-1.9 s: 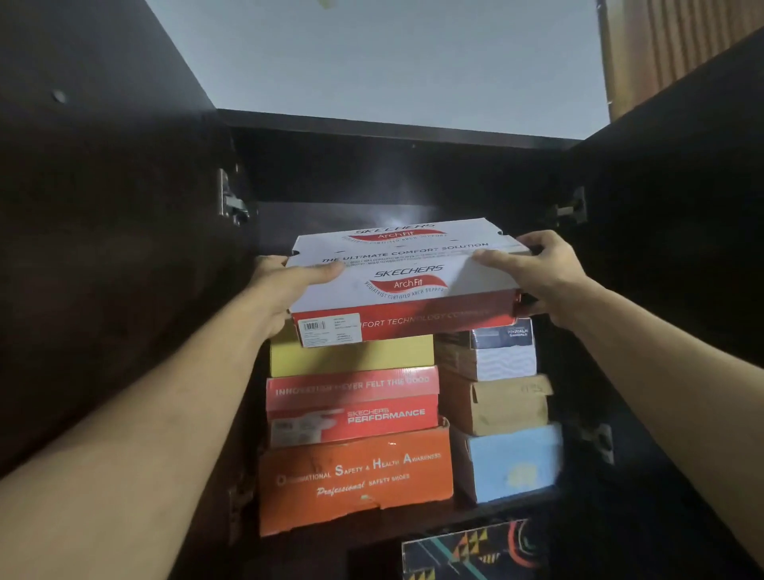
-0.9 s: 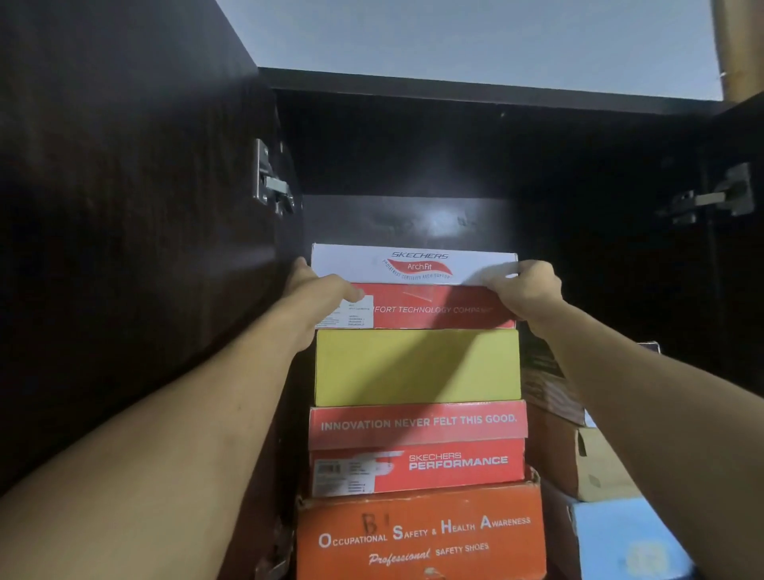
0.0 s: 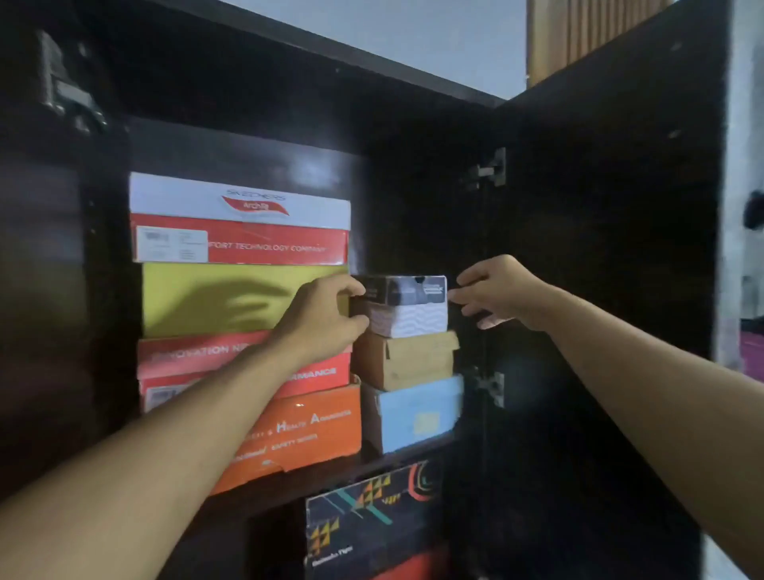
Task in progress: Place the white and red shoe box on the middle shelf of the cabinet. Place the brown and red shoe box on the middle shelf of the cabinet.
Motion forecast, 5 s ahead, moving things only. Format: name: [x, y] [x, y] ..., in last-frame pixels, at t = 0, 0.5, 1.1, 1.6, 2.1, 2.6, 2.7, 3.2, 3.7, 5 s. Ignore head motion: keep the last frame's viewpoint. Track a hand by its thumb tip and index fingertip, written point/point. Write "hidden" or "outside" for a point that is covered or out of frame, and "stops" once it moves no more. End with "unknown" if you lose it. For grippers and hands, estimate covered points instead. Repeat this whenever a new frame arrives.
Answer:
brown and red shoe box: hidden outside outside outside outside outside outside outside outside [428, 154]
left hand: [364, 318]/[365, 292] [753, 577]/[737, 546] outside outside outside outside outside outside outside [336, 121]/[303, 101]
right hand: [449, 298]/[458, 287] outside outside outside outside outside outside unknown

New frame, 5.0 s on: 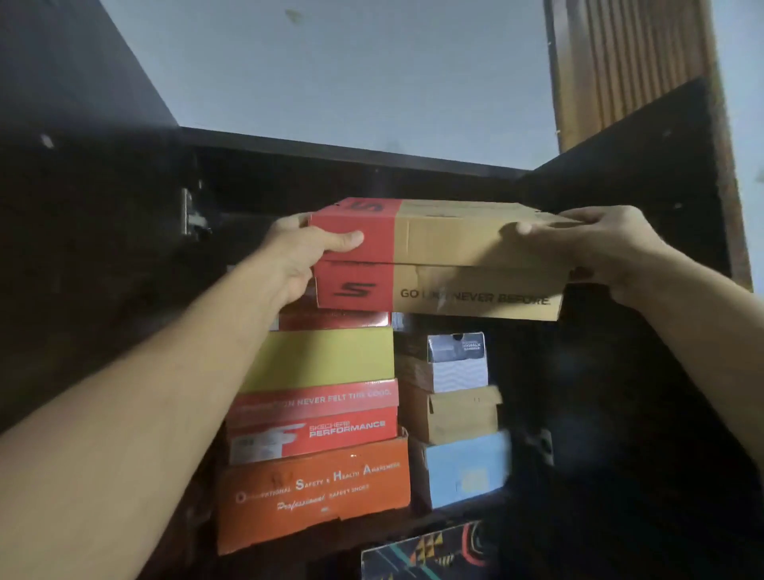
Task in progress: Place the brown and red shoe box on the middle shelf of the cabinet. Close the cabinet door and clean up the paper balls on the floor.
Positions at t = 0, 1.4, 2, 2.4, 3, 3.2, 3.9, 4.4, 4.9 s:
brown and red shoe box: [439, 257] [327, 231] [316, 231] [333, 226] stops
dark cabinet door with silver handle: [639, 347] [639, 347] [639, 347] [639, 347] [639, 347] [639, 347] [622, 570] [515, 529] [482, 497]
left hand: [371, 239]/[349, 219] [264, 256]/[250, 253] [259, 263]/[230, 236] [367, 340]/[353, 317] outside/[563, 558] outside outside outside/[437, 555] outside/[436, 525]
right hand: [516, 224]/[539, 225] [376, 246]/[388, 234] [387, 261]/[403, 243] [438, 319]/[448, 303] [675, 573]/outside outside outside [493, 571]/[518, 474] [467, 533]/[481, 458]

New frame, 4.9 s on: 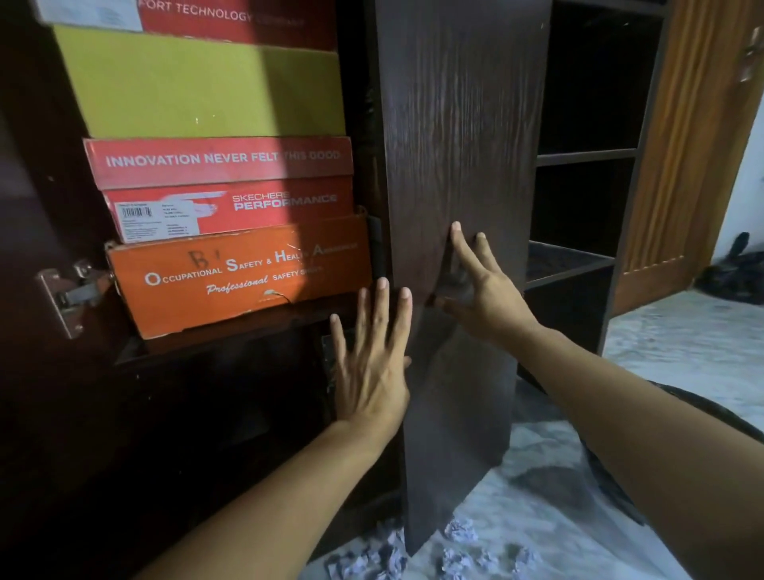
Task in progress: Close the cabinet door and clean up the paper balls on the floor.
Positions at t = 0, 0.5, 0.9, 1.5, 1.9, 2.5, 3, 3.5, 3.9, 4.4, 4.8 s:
dark cabinet door with silver handle: [460, 239] [440, 228] [440, 217] [402, 15] stops
dark wooden cabinet door: [33, 299] [33, 299] [33, 299] [33, 299] [33, 299] [32, 175] [216, 204] [208, 192] [210, 236] [304, 445] [304, 445]
left hand: [405, 368]/[399, 290] [374, 342]/[366, 266] [378, 353]/[363, 275] [201, 380]/[144, 213] unknown
right hand: [435, 302]/[457, 220] [412, 294]/[430, 220] [420, 301]/[424, 231] [248, 228]/[267, 145] unknown

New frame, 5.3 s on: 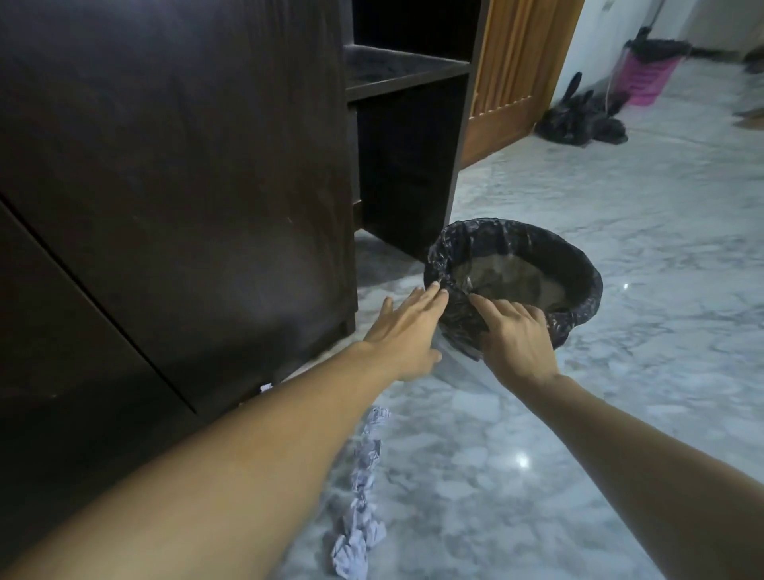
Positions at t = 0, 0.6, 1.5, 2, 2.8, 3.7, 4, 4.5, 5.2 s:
trash bin with black liner: [513, 293] [467, 319] stops
handful of crumpled paper balls: [249, 569] [249, 569] [249, 569] [274, 556] [292, 450] hidden hidden hidden hidden
handful of crumpled paper balls: [361, 520] [361, 520] [361, 520] [349, 499] [348, 442] hidden hidden hidden hidden
handful of crumpled paper balls: [161, 534] [161, 534] [161, 534] [161, 534] [161, 534] [161, 534] [161, 534] [161, 534] [190, 491]
handful of crumpled paper balls: [377, 417] [377, 417] [377, 417] [377, 417] [377, 417] [377, 417] [377, 417] [377, 417] [361, 424]
left hand: [439, 350]/[444, 282] [354, 355]/[393, 306] outside/[251, 515] outside/[271, 542] [285, 464]/[293, 438] [424, 267]/[400, 249] [304, 351]/[293, 338] [206, 572]/[129, 561] [231, 503]/[209, 488]
right hand: [502, 342]/[480, 302] [445, 374]/[422, 337] outside/[337, 467] [331, 557]/[331, 506] [336, 466]/[337, 430] [458, 311]/[469, 270] [358, 386]/[352, 358] [317, 554]/[374, 446] [313, 482]/[328, 440]

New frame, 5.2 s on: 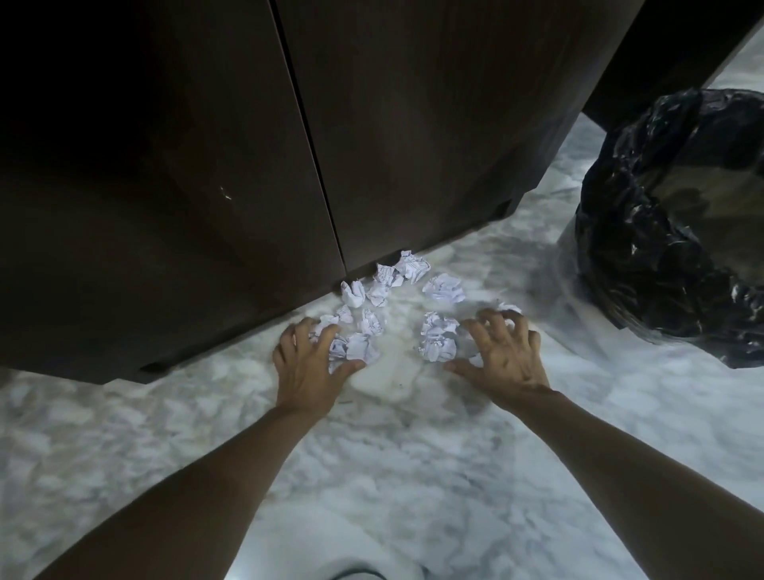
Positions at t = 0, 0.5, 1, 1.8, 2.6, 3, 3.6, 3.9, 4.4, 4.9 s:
trash bin with black liner: [678, 230] [678, 230] [678, 230] [678, 230] [678, 230] [678, 230] [678, 230] [678, 230] [678, 230] [644, 221]
handful of crumpled paper balls: [338, 341] [380, 339] outside hidden hidden hidden hidden hidden hidden hidden
handful of crumpled paper balls: [499, 323] [497, 339] outside hidden hidden hidden hidden hidden hidden hidden
handful of crumpled paper balls: [377, 283] [377, 283] [377, 283] [377, 283] [389, 275] [379, 297] [523, 217] outside outside outside
handful of crumpled paper balls: [439, 321] [439, 321] [439, 321] [439, 321] [425, 287] [448, 291] [621, 177] outside outside outside
left hand: [362, 359]/[338, 336] [383, 349]/[366, 339] [758, 113]/[699, 90] [470, 246]/[447, 232] [408, 325]/[391, 271] [378, 313]/[375, 295] [487, 232]/[481, 222] outside outside/[752, 154] [688, 218]/[620, 150]
right hand: [445, 366]/[463, 329] [469, 330]/[477, 317] outside [599, 259]/[610, 232] [403, 334]/[407, 251] [430, 307]/[435, 296] [572, 200]/[589, 151] outside outside [744, 264]/outside

